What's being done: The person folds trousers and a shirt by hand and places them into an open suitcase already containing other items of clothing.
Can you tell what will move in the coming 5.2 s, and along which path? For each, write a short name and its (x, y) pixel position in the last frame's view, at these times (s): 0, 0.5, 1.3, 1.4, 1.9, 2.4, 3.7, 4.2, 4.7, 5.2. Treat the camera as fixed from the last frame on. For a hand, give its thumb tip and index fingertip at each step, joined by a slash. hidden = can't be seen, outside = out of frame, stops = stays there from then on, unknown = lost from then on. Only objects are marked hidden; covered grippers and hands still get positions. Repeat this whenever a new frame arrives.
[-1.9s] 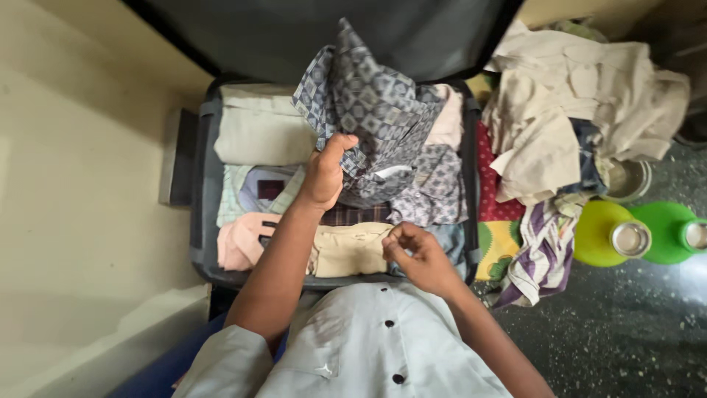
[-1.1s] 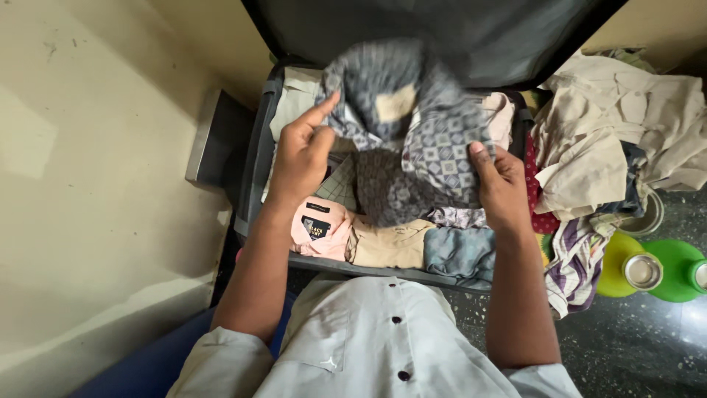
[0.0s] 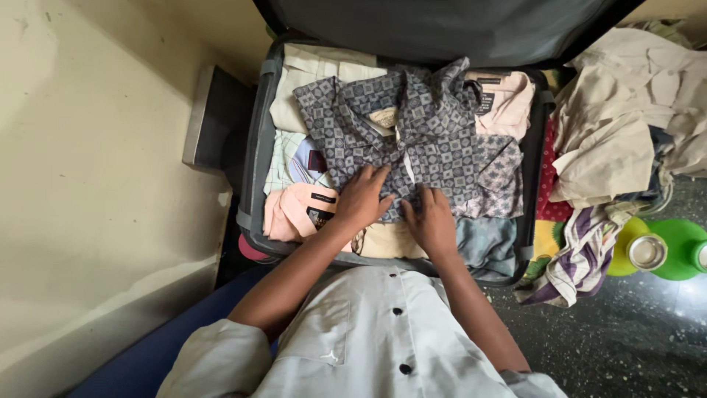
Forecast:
grey-blue patterned shirt: (400, 142) (394, 135) (394, 133) stops
left hand: (393, 194)/(389, 166) (402, 163)/(392, 155) (394, 166)/(389, 160) (394, 165)/(389, 159) (406, 168)/(404, 157) (403, 166)/(406, 156) (405, 165)/(404, 160) (405, 169)/(406, 160) (405, 170)/(406, 163) (402, 171)/(400, 163)
right hand: (409, 201)/(420, 186) (410, 164)/(418, 157) (404, 161)/(415, 157) (408, 161)/(417, 159) (422, 162)/(419, 165) (415, 167)/(416, 164) (415, 171)/(415, 164) (417, 170)/(414, 164) (413, 166)/(410, 162) (411, 163)/(408, 162)

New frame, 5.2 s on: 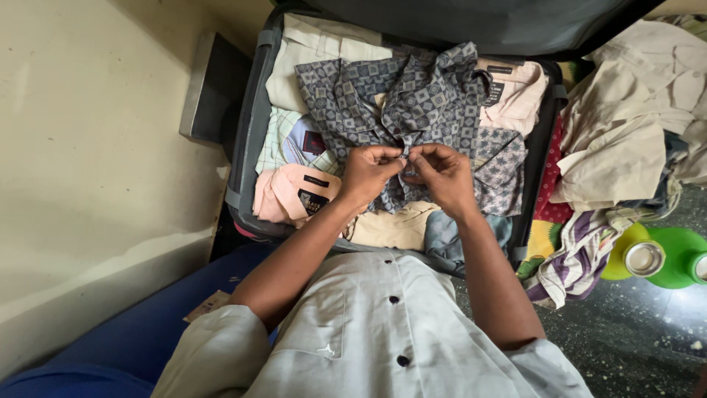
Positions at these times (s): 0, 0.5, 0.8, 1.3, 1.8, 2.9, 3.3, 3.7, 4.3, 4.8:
left hand: (404, 162)/(403, 153) (405, 162)/(406, 154) (408, 167)/(408, 163) (405, 153)/(407, 151) (395, 143)/(399, 143) (400, 179)/(399, 181) (404, 180)/(401, 175) (399, 180)/(401, 160) (369, 167)/(380, 139) (417, 203)/(403, 188)
right hand: (415, 155)/(411, 153) (417, 155)/(412, 152) (414, 157)/(409, 153) (412, 162)/(412, 153) (409, 170)/(422, 171) (438, 181)/(434, 180) (437, 180)/(434, 178) (444, 173)/(449, 170) (460, 176)/(462, 154) (475, 159)/(470, 135)

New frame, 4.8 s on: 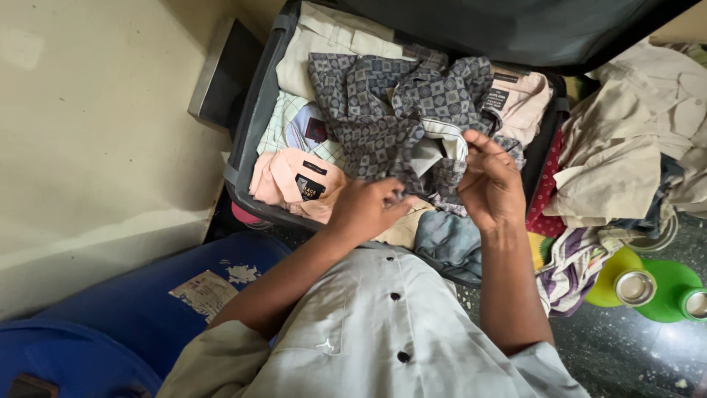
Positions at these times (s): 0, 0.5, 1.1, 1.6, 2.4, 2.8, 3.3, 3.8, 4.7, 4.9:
left hand: (411, 197)/(399, 182) (411, 162)/(392, 128) (397, 157)/(382, 152) (401, 173)/(390, 163) (397, 183)/(388, 177) (401, 192)/(397, 181) (402, 195)/(402, 184) (403, 194)/(402, 183) (398, 190)/(400, 184) (398, 189)/(399, 183)
right hand: (471, 158)/(468, 134) (457, 178)/(453, 149) (447, 176)/(443, 164) (412, 188)/(421, 184) (423, 192)/(423, 183) (424, 194)/(423, 187) (415, 191)/(416, 187) (414, 193)/(415, 185) (411, 196)/(410, 187) (410, 196)/(408, 186)

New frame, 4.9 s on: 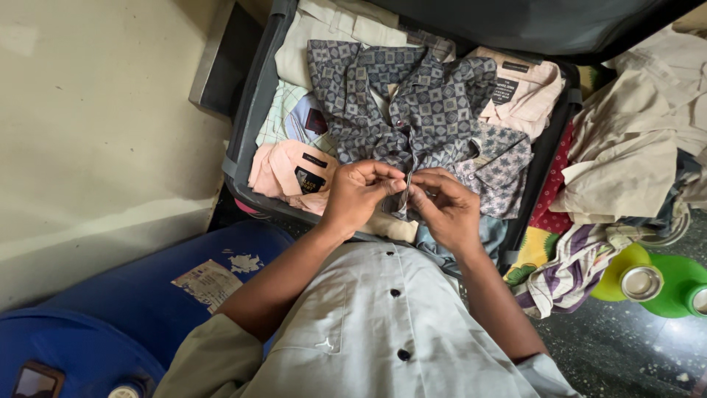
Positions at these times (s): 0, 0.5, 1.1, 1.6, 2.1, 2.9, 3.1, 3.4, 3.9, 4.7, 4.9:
left hand: (401, 183)/(402, 176) (403, 188)/(403, 171) (395, 182)/(397, 171) (397, 183)/(399, 174) (393, 179)/(396, 176) (390, 177)/(394, 177) (391, 176)/(393, 178) (390, 169)/(392, 168) (395, 162)/(390, 153) (396, 172)/(395, 174) (401, 170)/(400, 174)
right hand: (413, 190)/(411, 180) (411, 184)/(412, 176) (407, 183)/(406, 176) (407, 185)/(407, 175) (411, 184)/(407, 176) (404, 181)/(402, 176) (401, 183)/(402, 176) (415, 185)/(420, 178) (437, 182)/(431, 188) (461, 182)/(471, 184) (417, 196)/(435, 211)

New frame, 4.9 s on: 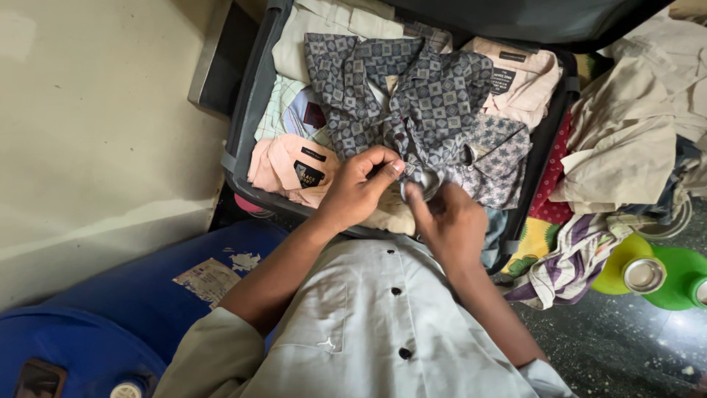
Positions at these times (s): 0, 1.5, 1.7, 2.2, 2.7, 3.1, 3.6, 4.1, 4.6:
grey-blue patterned shirt: (402, 115) (405, 140) (406, 139) (405, 149) (393, 164) (393, 169) (390, 173) (391, 172) (390, 149)
left hand: (400, 166)/(399, 170) (401, 197)/(386, 158) (395, 178)/(383, 168) (387, 198)/(374, 205) (360, 178)/(370, 174) (361, 181)/(378, 174) (360, 190)/(379, 177) (348, 207)/(318, 204) (367, 219)/(371, 201)
right hand: (416, 192)/(435, 206) (480, 142)/(473, 141) (481, 142)/(483, 136) (481, 187)/(503, 167) (422, 230)/(430, 221) (416, 244)/(414, 226) (405, 250)/(412, 216) (395, 264)/(397, 251) (397, 206)/(406, 205)

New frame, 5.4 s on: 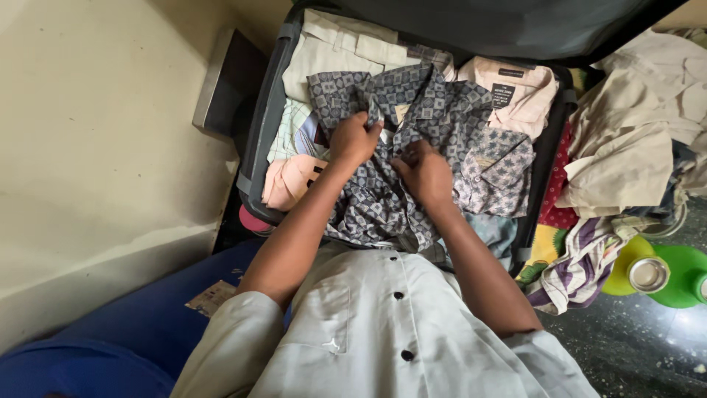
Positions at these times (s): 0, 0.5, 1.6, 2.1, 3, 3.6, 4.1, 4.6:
grey-blue patterned shirt: (392, 160) (390, 160) (392, 160) (401, 171) (406, 170) (400, 155) (361, 164) (347, 155)
left hand: (383, 121)/(369, 123) (377, 104)/(370, 124) (379, 114)/(364, 103) (399, 161)/(393, 161) (370, 100)/(369, 117) (398, 141)/(399, 144) (325, 144)/(333, 154) (249, 96)/(257, 79)
right hand: (393, 161)/(409, 154) (408, 147)/(409, 147) (403, 160)/(405, 157) (413, 122)/(440, 114) (459, 142)/(473, 165) (378, 198)/(388, 186) (405, 181)/(415, 158) (431, 169)/(436, 151)

